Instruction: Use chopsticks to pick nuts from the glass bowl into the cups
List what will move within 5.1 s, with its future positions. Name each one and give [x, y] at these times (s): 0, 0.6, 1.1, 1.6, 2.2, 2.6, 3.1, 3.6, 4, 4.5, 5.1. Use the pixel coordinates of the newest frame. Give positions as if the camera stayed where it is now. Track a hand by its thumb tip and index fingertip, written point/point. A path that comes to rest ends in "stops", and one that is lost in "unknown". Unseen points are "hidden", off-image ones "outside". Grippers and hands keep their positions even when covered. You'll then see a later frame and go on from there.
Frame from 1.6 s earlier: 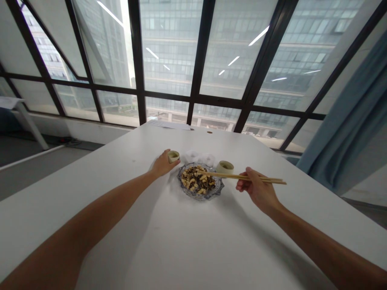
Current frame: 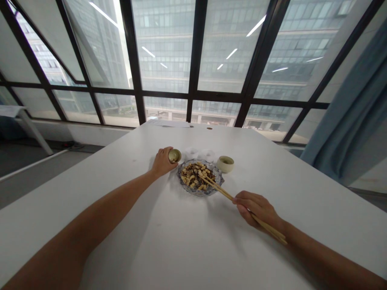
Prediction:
pair of wooden chopsticks: [243, 206] [243, 202] [205, 164] [242, 162] [236, 168] [235, 170] [248, 180] [246, 194] [245, 196] [248, 185] [246, 194]
left hand: [176, 164]/[174, 149] [178, 164]/[174, 149] [178, 164]/[174, 149] [179, 164]/[174, 150] [179, 163]/[173, 150] [179, 163]/[173, 150] [180, 163]/[173, 150] [180, 162]/[172, 150] [179, 163]/[174, 150] [178, 159]/[169, 151] [195, 154]/[189, 143]
right hand: [235, 205]/[231, 207] [239, 198]/[233, 202] [199, 160]/[200, 168] [229, 152]/[230, 166] [227, 160]/[234, 175] [223, 163]/[231, 177] [254, 168]/[245, 179] [244, 186]/[237, 193] [241, 189]/[234, 196] [250, 175]/[240, 183] [243, 191]/[237, 193]

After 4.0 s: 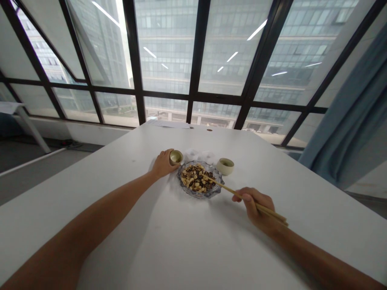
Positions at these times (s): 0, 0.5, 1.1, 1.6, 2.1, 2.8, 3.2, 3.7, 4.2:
pair of wooden chopsticks: [246, 200] [249, 189] [247, 197] [247, 195] [219, 160] [239, 167] [241, 174] [234, 178] [249, 166]
green ceramic cup: [175, 158] [172, 155] [169, 153] [169, 153] [169, 153] [171, 154] stops
left hand: [179, 165]/[174, 151] [178, 160]/[169, 152] [195, 156]/[189, 144] [193, 157]/[196, 142] [193, 159]/[195, 143] [187, 155]/[183, 147] [179, 159]/[171, 148] stops
right hand: [242, 192]/[235, 199] [251, 179]/[241, 186] [244, 194]/[238, 196] [246, 193]/[239, 195] [216, 157]/[215, 162] [232, 157]/[229, 169] [231, 163]/[234, 177] [224, 173]/[231, 186] [242, 153]/[240, 166]

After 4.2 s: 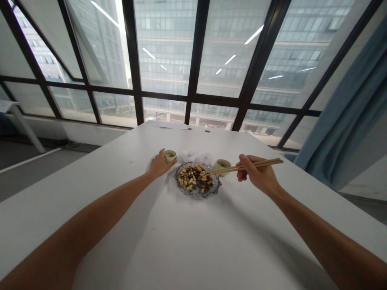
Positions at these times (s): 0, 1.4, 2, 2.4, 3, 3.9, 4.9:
pair of wooden chopsticks: [246, 167] [252, 169] [254, 166] [242, 169] [246, 171] [247, 176] [237, 206]
left hand: [176, 160]/[166, 150] [178, 158]/[168, 149] [207, 160]/[209, 146] [208, 162]/[213, 146] [209, 160]/[206, 149] [178, 160]/[168, 148] [178, 162]/[169, 152]
right hand: [238, 154]/[236, 167] [241, 159]/[245, 174] [246, 158]/[249, 170] [234, 166]/[233, 170] [234, 162]/[238, 176] [249, 164]/[241, 174] [228, 210]/[225, 203]

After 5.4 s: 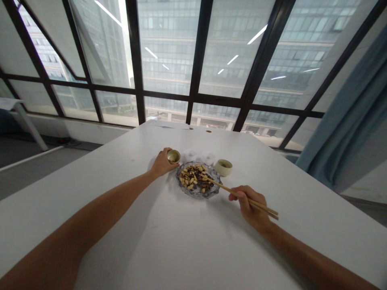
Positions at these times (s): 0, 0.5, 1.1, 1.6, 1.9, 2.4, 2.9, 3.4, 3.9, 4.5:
pair of wooden chopsticks: [243, 197] [243, 186] [241, 200] [249, 182] [251, 183] [230, 166] [246, 167] [237, 161] [235, 166] [240, 166]
left hand: [178, 164]/[172, 151] [177, 165]/[175, 150] [178, 160]/[168, 152] [194, 157]/[189, 146] [191, 158]/[195, 145] [192, 160]/[194, 146] [194, 157]/[191, 146] [179, 154]/[176, 147] [177, 157]/[170, 150] [177, 158]/[169, 150]
right hand: [237, 189]/[232, 195] [251, 177]/[238, 184] [237, 197]/[231, 200] [256, 173]/[244, 180] [255, 173]/[244, 181] [226, 160]/[223, 167] [240, 148]/[239, 168] [227, 150]/[225, 166] [226, 155]/[225, 168] [224, 160]/[230, 175]

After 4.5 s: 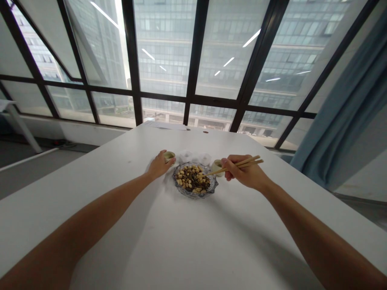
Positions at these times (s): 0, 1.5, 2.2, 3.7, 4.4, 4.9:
pair of wooden chopsticks: [235, 166] [224, 176] [228, 171] [272, 154] [273, 151] [236, 164]
green ceramic cup: [218, 167] [218, 167] [218, 167] [228, 168] [226, 168] [219, 166]
left hand: [174, 159]/[166, 151] [174, 159]/[167, 151] [175, 163]/[169, 150] [223, 174]/[228, 156] [222, 170]/[223, 157] [176, 154]/[175, 149]
right hand: [219, 160]/[225, 175] [206, 174]/[215, 183] [216, 168]/[221, 176] [254, 151]/[263, 161] [268, 136]/[260, 153] [223, 157]/[230, 171]

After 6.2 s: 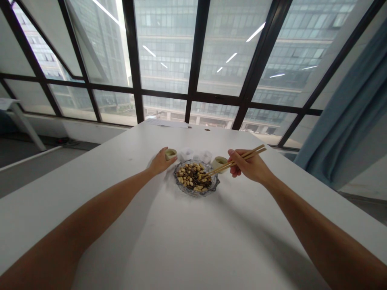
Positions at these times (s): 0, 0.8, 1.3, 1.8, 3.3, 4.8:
pair of wooden chopsticks: [233, 163] [239, 173] [232, 175] [233, 171] [241, 161] [228, 158]
left hand: [176, 158]/[169, 148] [176, 157]/[169, 148] [176, 158]/[168, 148] [175, 158]/[169, 148] [191, 156]/[189, 144] [184, 153]/[180, 146]
right hand: [226, 150]/[229, 163] [223, 167]/[232, 178] [213, 172]/[223, 182] [215, 166]/[224, 179] [228, 154]/[234, 167] [220, 150]/[219, 162]

